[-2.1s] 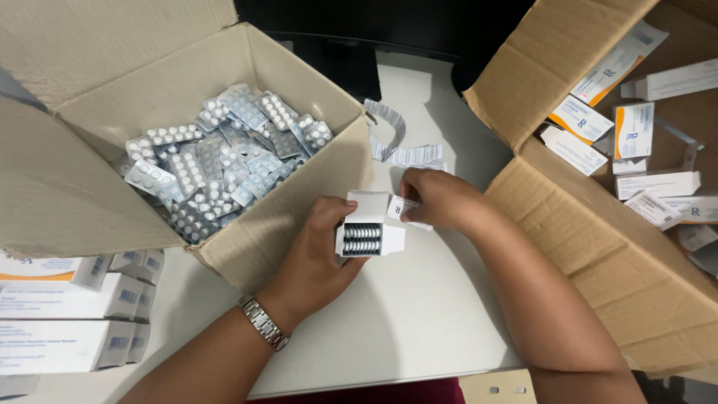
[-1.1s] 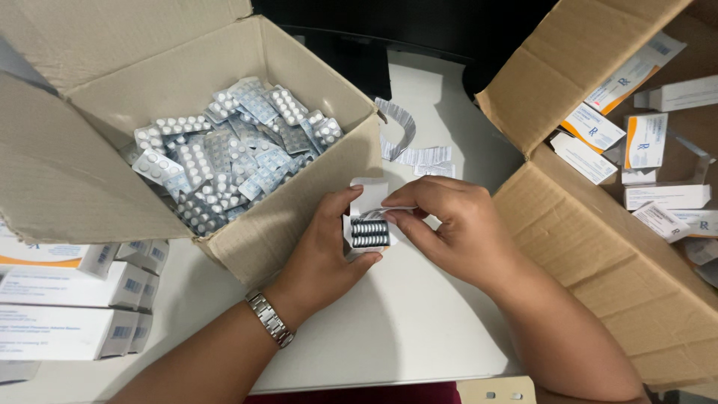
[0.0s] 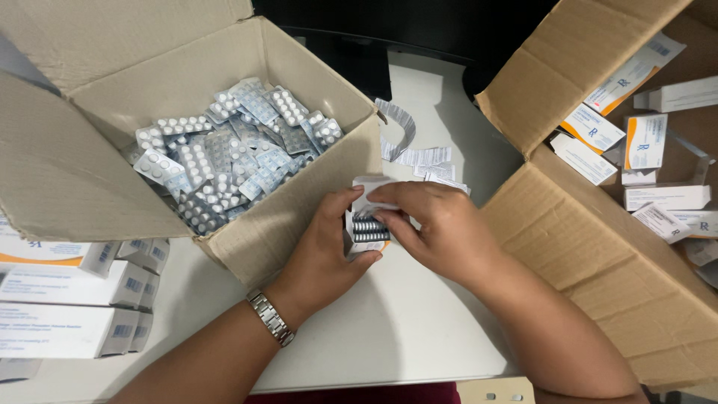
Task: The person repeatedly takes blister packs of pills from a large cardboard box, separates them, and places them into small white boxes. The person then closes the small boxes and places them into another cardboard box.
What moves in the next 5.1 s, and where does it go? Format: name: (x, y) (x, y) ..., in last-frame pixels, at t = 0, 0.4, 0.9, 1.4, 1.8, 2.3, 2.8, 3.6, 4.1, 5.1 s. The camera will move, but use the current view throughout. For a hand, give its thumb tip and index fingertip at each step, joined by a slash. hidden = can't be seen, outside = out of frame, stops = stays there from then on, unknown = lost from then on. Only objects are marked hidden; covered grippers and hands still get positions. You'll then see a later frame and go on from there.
small white medicine box: (369, 227) (368, 226) (363, 225) (372, 223) (371, 223) (364, 224) (364, 224) (366, 224) (276, 305) (17, 278)
left hand: (379, 258)/(361, 189) (379, 257)/(359, 187) (377, 256)/(353, 186) (377, 253)/(351, 215) (377, 255)/(367, 224) (376, 247)/(350, 211) (377, 245)/(350, 205) (368, 243)/(362, 221) (247, 362)/(279, 332) (269, 304)/(281, 270)
right hand: (378, 216)/(376, 200) (379, 209)/(384, 197) (372, 224)/(374, 215) (410, 216)/(406, 196) (383, 220)/(378, 165) (380, 233)/(378, 218) (374, 244)/(363, 222) (378, 245)/(372, 226) (389, 226)/(385, 217) (357, 186)/(329, 174)

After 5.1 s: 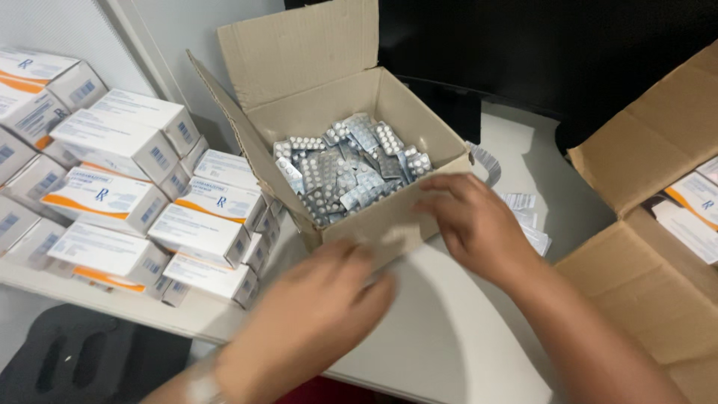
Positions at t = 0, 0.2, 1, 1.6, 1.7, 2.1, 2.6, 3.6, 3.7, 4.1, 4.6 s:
bunch of blister packs: hidden hidden hidden hidden hidden hidden (326, 186) (444, 131) (453, 176) (432, 252) (426, 254)
silver blister pack: hidden hidden hidden hidden hidden hidden hidden (431, 168) (451, 211) (454, 293) (483, 287)
left hand: (358, 299)/(373, 273) (392, 231)/(403, 191) (428, 289)/(450, 265) (438, 335)/(437, 327) (438, 338)/(443, 328) (440, 346)/(451, 338) (429, 328)/(434, 321) (382, 244)/(395, 236) (377, 238)/(394, 228) (401, 240)/(406, 224) (411, 290)/(407, 228)
right hand: (442, 217)/(419, 203) (427, 214)/(414, 177) (398, 160)/(394, 152) (327, 165)/(366, 170) (318, 159)/(362, 171) (311, 181)/(349, 167) (296, 187)/(318, 176) (453, 122)/(446, 111) (460, 168)/(451, 150) (436, 251)/(431, 223) (426, 260)/(462, 204)

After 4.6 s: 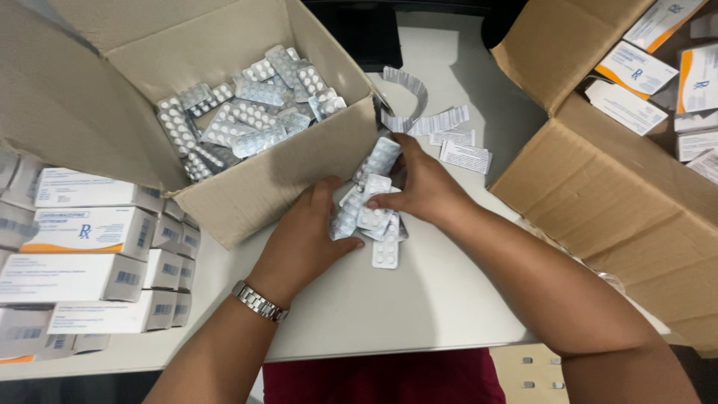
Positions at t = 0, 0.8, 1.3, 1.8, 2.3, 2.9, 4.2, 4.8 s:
bunch of blister packs: (368, 202) (338, 196) (351, 197) (336, 190) (329, 187) (349, 198) (333, 188) (331, 191)
silver blister pack: (379, 159) (389, 159) (358, 187) hidden hidden hidden hidden hidden
silver blister pack: (375, 202) (367, 228) (367, 228) (370, 232) (378, 230) (364, 198) hidden hidden
left hand: (360, 244)/(340, 180) (334, 203)/(331, 183) (343, 202)/(352, 178) (333, 197)/(331, 164) (329, 193)/(327, 164) (344, 205)/(349, 177) (329, 191)/(323, 151) (346, 204)/(329, 159)
right hand: (370, 208)/(395, 136) (400, 156)/(395, 149) (364, 196)/(366, 169) (376, 259)/(363, 208) (378, 216)/(372, 206) (385, 189)/(383, 183) (364, 206)/(356, 193) (352, 234)/(349, 207)

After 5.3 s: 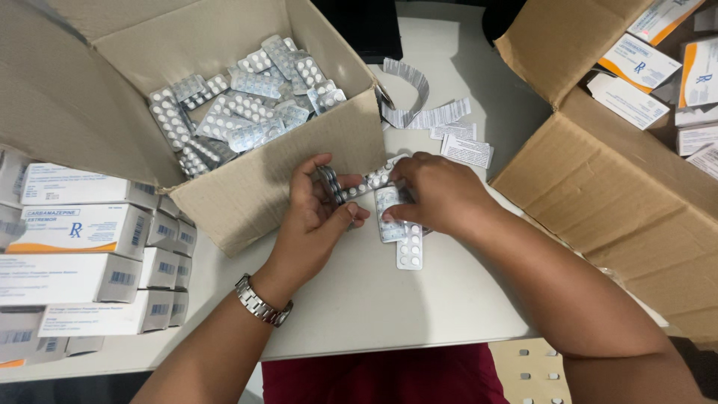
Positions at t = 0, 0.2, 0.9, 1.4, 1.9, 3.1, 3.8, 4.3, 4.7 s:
bunch of blister packs: (332, 185) (337, 188) (343, 191) (329, 185) (327, 185) (332, 182) (347, 191) (360, 204) (359, 206)
silver blister pack: (389, 214) (391, 211) (386, 198) (344, 180) hidden hidden hidden hidden hidden
silver blister pack: (386, 171) (386, 171) (386, 171) (386, 171) (386, 171) (390, 179) (381, 192) (372, 199) hidden
left hand: (351, 208)/(330, 157) (354, 212)/(337, 161) (358, 212)/(344, 161) (340, 194)/(320, 151) (336, 196)/(315, 148) (346, 201)/(317, 151) (357, 215)/(331, 156) (363, 229)/(350, 167) (363, 226)/(357, 174)
right hand: (390, 220)/(397, 178) (389, 218)/(391, 180) (392, 186)/(384, 168) (369, 206)/(367, 191) (363, 221)/(355, 189) (404, 172)/(396, 170) (385, 193)/(383, 178) (381, 186)/(369, 181) (380, 184)/(364, 176)

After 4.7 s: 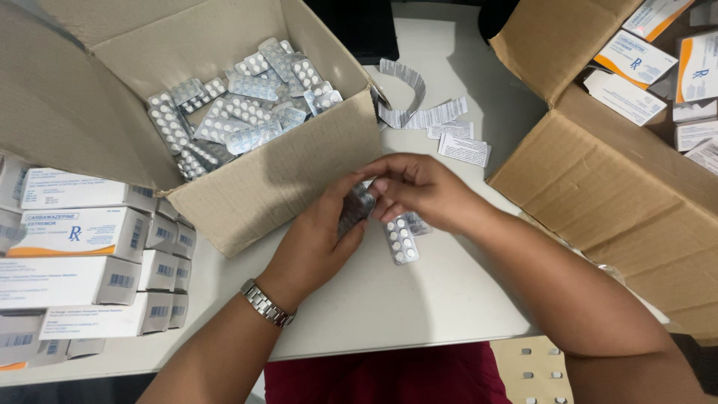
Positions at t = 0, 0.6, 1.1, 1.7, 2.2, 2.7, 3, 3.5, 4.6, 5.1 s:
bunch of blister packs: (357, 205) (346, 197) (353, 198) (339, 193) (321, 184) (319, 183) (350, 199) (356, 208) (342, 200) (335, 195)
silver blister pack: (420, 224) (415, 197) (378, 199) hidden hidden hidden hidden hidden hidden hidden
silver blister pack: (365, 192) (365, 192) (365, 192) (365, 192) (354, 194) (372, 175) (379, 200) (378, 189) hidden hidden
silver blister pack: (401, 239) (401, 239) (401, 239) (401, 239) (401, 239) (401, 239) (401, 239) (401, 239) (396, 232) (384, 190)
left hand: (362, 226)/(355, 173) (356, 215)/(352, 176) (362, 220)/(355, 173) (357, 211)/(340, 162) (343, 199)/(320, 155) (342, 199)/(319, 156) (362, 219)/(351, 176) (367, 229)/(361, 181) (358, 212)/(348, 171) (354, 206)/(339, 164)
right hand: (378, 183)/(362, 176) (412, 202)/(417, 175) (375, 189)/(377, 178) (371, 183)/(351, 169) (371, 198)/(360, 185) (383, 170)/(375, 165) (381, 182)/(383, 182) (374, 199)/(365, 173) (387, 249)/(384, 197) (390, 193)/(387, 180)

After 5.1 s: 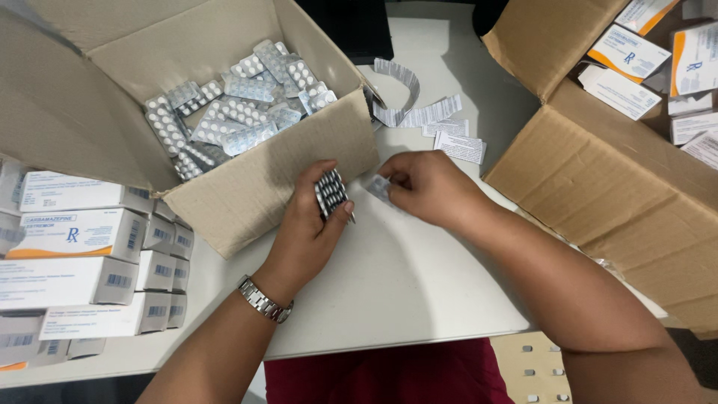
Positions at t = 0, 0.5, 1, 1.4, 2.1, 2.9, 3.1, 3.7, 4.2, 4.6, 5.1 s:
bunch of blister packs: (331, 194) (336, 194) (336, 191) (343, 188) (344, 184) (338, 177) (342, 175) (330, 170) (352, 178) (347, 177) (333, 171)
silver blister pack: (379, 189) (366, 181) hidden hidden hidden hidden hidden hidden hidden hidden hidden
silver blister pack: hidden hidden hidden hidden (274, 66) (435, 204) (434, 212) (422, 175) (377, 176) hidden hidden
silver blister pack: hidden hidden hidden hidden hidden (390, 193) (388, 205) (389, 215) (389, 215) (389, 215) (382, 196)
left hand: (350, 205)/(335, 163) (353, 207)/(331, 155) (355, 204)/(338, 162) (361, 204)/(338, 153) (354, 203)/(338, 154) (355, 197)/(341, 144) (358, 191)/(343, 139) (346, 187)/(329, 135) (368, 200)/(353, 149) (364, 196)/(346, 148) (351, 184)/(326, 135)
right hand: (386, 191)/(383, 178) (372, 179)/(370, 167) (357, 175)/(343, 169) (296, 62)/(279, 42) (298, 73)/(289, 51) (420, 191)/(406, 178) (415, 204)/(398, 188) (431, 171)/(425, 141) (377, 173)/(379, 156) (373, 170)/(362, 150) (393, 200)/(386, 164)

